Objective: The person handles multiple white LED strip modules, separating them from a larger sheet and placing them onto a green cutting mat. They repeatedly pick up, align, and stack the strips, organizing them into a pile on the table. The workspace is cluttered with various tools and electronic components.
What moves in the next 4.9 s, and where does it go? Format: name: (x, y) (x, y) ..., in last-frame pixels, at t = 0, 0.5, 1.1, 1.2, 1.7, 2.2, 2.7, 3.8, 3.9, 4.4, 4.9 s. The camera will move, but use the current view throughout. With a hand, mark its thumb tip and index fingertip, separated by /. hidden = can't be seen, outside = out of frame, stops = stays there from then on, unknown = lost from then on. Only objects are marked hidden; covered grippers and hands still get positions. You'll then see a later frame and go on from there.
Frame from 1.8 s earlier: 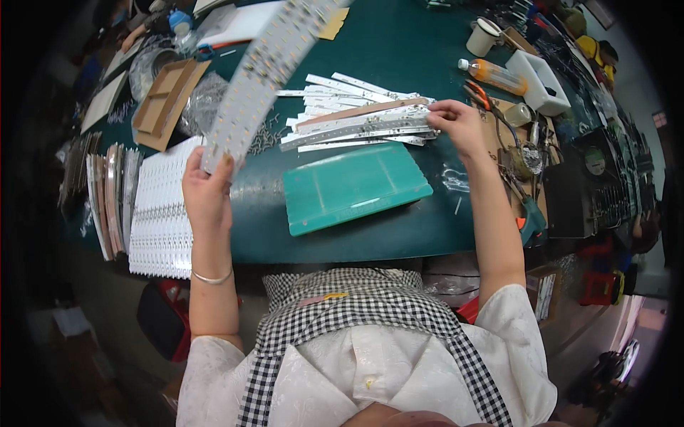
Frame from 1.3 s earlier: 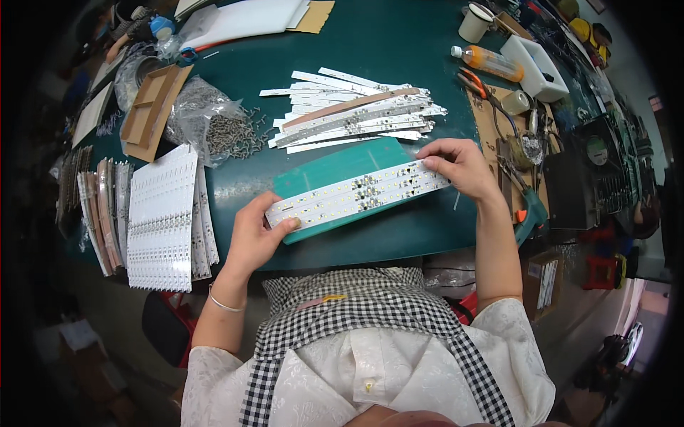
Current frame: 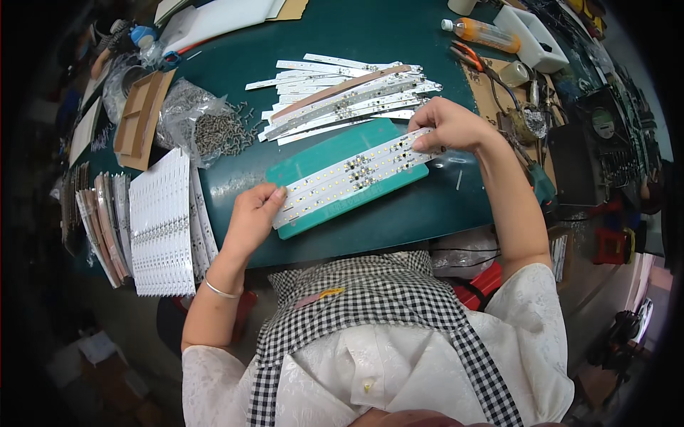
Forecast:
bundle of white LED strips: (344, 98) (344, 98) (344, 98) (344, 98) (344, 98) (344, 98) (344, 98) (344, 98) (344, 98) (344, 98) (362, 91)
narrow LED panel section: (353, 176) (351, 163) (282, 102) (320, 134) (354, 183) (354, 182) (352, 181) (355, 166) (359, 164) (357, 81) hidden
single white LED strip: hidden (356, 184) (353, 111) hidden hidden hidden hidden hidden hidden hidden hidden
copper-backed LED strip: hidden hidden hidden hidden hidden hidden hidden (361, 207) (363, 206) (358, 101) hidden
left hand: (282, 190)/(279, 205) (285, 180)/(286, 194) (211, 194)/(218, 208) (239, 195)/(241, 210) (287, 212)/(288, 210) (286, 211)/(288, 205) (286, 198)/(278, 209) (279, 179)/(277, 196) (287, 188)/(282, 187) (304, 134)/(295, 87) (314, 135)/(331, 62)
right hand: (418, 151)/(414, 144) (414, 146)/(404, 133) (423, 94)/(422, 88) (419, 83)/(418, 76) (421, 154)/(416, 143) (423, 156)/(420, 145) (415, 151)/(416, 152) (421, 155)/(419, 152) (424, 145)/(421, 142) (420, 80)/(418, 73) (402, 117)/(404, 80)

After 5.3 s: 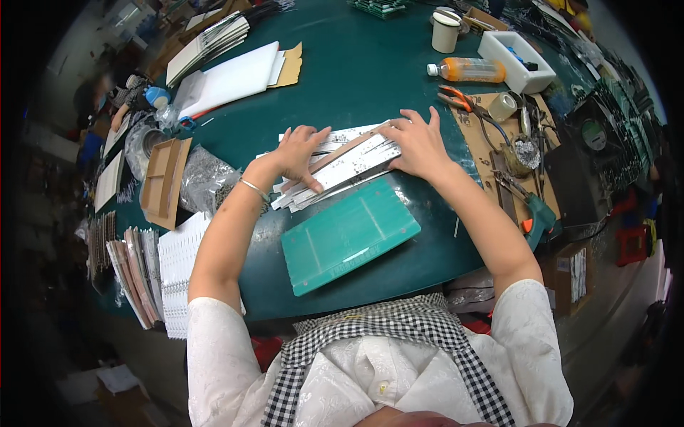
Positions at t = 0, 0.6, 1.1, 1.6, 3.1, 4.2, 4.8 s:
bundle of white LED strips: (347, 160) (357, 136) (373, 91) (413, 73) (385, 107) stops
large white LED panel sheet: (178, 272) (178, 272) (178, 272) (178, 272) (178, 272) (193, 286) (166, 273)
left hand: (318, 195)/(328, 129) (337, 180)/(316, 143) (379, 119)/(358, 109) (419, 121)/(415, 110) (190, 335)/(190, 340) (174, 317)/(171, 319) (161, 350)/(162, 342)
right hand: (395, 161)/(385, 130) (384, 166)/(382, 146) (372, 87)/(378, 84) (415, 89)/(419, 80) (254, 250)/(242, 244) (224, 304)/(235, 305) (197, 297)/(188, 274)

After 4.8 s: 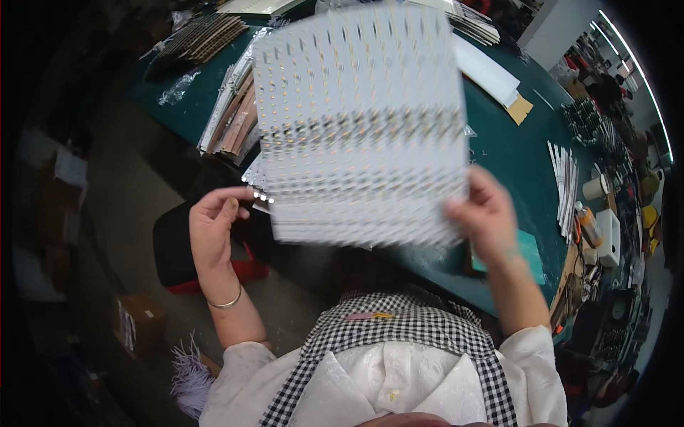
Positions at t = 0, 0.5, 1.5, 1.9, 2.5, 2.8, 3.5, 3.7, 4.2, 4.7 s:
large white LED panel sheet: (361, 130) (525, 199) (530, 209) (530, 208) (524, 267) (513, 318) (501, 147) (462, 112) (434, 121) (433, 126)
left hand: (233, 195)/(239, 186) (456, 228)/(456, 188) (492, 247)/(481, 216) (483, 250)/(479, 221) (473, 264)/(480, 252) (485, 269)/(490, 257) (456, 194)/(448, 177) (431, 162)/(418, 151) (410, 155)/(402, 149) (410, 160)/(405, 152)
right hand: (450, 202)/(447, 171) (604, 204)/(601, 186) (548, 265)/(551, 253) (547, 268)/(551, 252) (539, 279)/(547, 270) (544, 282)/(549, 274) (541, 276)/(544, 269) stops

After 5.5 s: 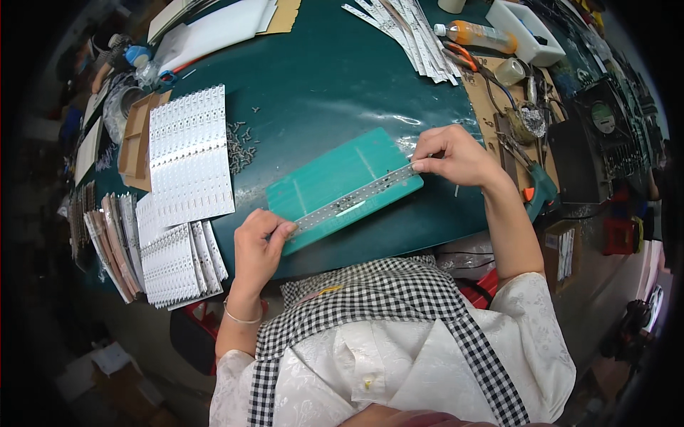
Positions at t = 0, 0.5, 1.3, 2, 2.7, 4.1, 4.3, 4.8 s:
large white LED panel sheet: (190, 156) (190, 156) (190, 156) (190, 156) (189, 157) (324, 142) (323, 142) (340, 147)
copper-backed LED strip: (353, 196) (353, 199) (348, 187) (351, 111) (326, 111) hidden hidden hidden
single white LED strip: (355, 201) (355, 206) (351, 194) (353, 121) (327, 123) hidden hidden hidden
left hand: (288, 224)/(284, 227) (294, 218)/(290, 224) (290, 213)/(282, 214) (305, 141)/(296, 125) (220, 201)/(197, 199) (274, 229)/(257, 207) (276, 227)/(259, 206) (284, 227)/(272, 215)
right hand: (418, 167)/(417, 161) (413, 164)/(414, 169) (416, 149)/(416, 154) (408, 100)/(406, 95) (366, 79)/(367, 70) (424, 163)/(419, 140) (427, 165)/(421, 142) (438, 168)/(435, 147)

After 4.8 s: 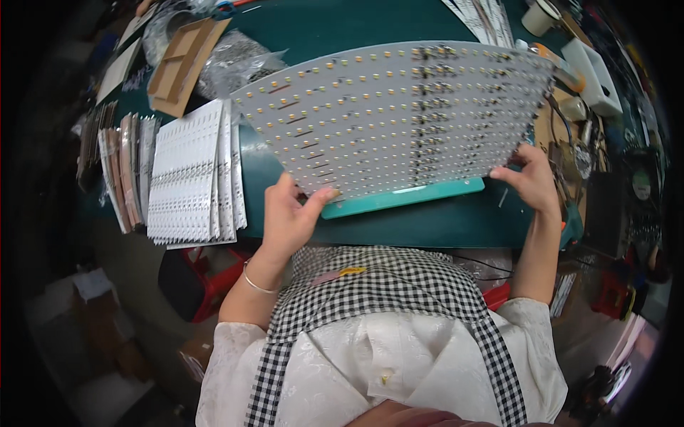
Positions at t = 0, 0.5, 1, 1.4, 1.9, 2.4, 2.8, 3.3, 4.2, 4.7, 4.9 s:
large white LED panel sheet: (411, 123) (399, 112) (398, 113) (398, 122) (358, 78) (326, 59) (396, 111) (411, 129) (404, 125) (256, 39) (303, 46)
single white LED strip: hidden hidden hidden hidden (401, 185) (467, 92) hidden hidden hidden (411, 97) (411, 97)
single white LED strip: hidden hidden hidden hidden hidden hidden hidden hidden (407, 185) (421, 134) (418, 95)
left hand: (330, 188)/(320, 171) (334, 177)/(325, 146) (328, 178)/(322, 151) (332, 174)/(328, 152) (296, 157)/(278, 127) (269, 169)/(246, 138) (326, 187)/(313, 157) (334, 186)/(328, 164) (337, 171)/(333, 142) (226, 147)/(210, 118) (253, 155)/(232, 123)
right hand: (493, 175)/(496, 153) (484, 166)/(478, 147) (478, 152)/(471, 155) (476, 147)/(468, 148) (483, 177)/(482, 170) (479, 96)/(485, 83) (477, 151)/(476, 118) (493, 169)/(497, 144) (485, 173)/(486, 154) (499, 145)/(503, 142) (473, 104)/(476, 99)

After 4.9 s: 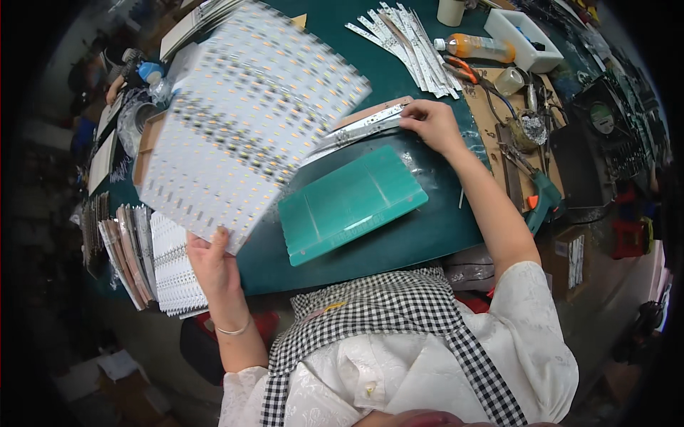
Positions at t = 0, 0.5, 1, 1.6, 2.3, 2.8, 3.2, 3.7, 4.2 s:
large white LED panel sheet: (240, 128) (331, 169) (347, 173) (341, 172) (205, 137) (330, 173) (334, 175) (211, 158) (211, 162)
single white LED strip: hidden hidden hidden hidden (356, 177) (352, 169) (348, 164) stops
left hand: (225, 229)/(204, 206) (294, 244)/(277, 224) (294, 240)/(279, 219) (293, 231)/(283, 206) (211, 236)/(189, 214) (287, 247)/(272, 223) (279, 235)/(261, 214) (189, 249)/(168, 232) (185, 254)/(167, 239)
right hand: (404, 123)/(406, 117) (420, 173)/(413, 146) (439, 178)/(430, 156) (422, 174)/(410, 163) (430, 154)/(432, 150) (418, 154)/(411, 134) (419, 164)/(413, 140) (411, 140)/(410, 129) (422, 136)/(419, 130)

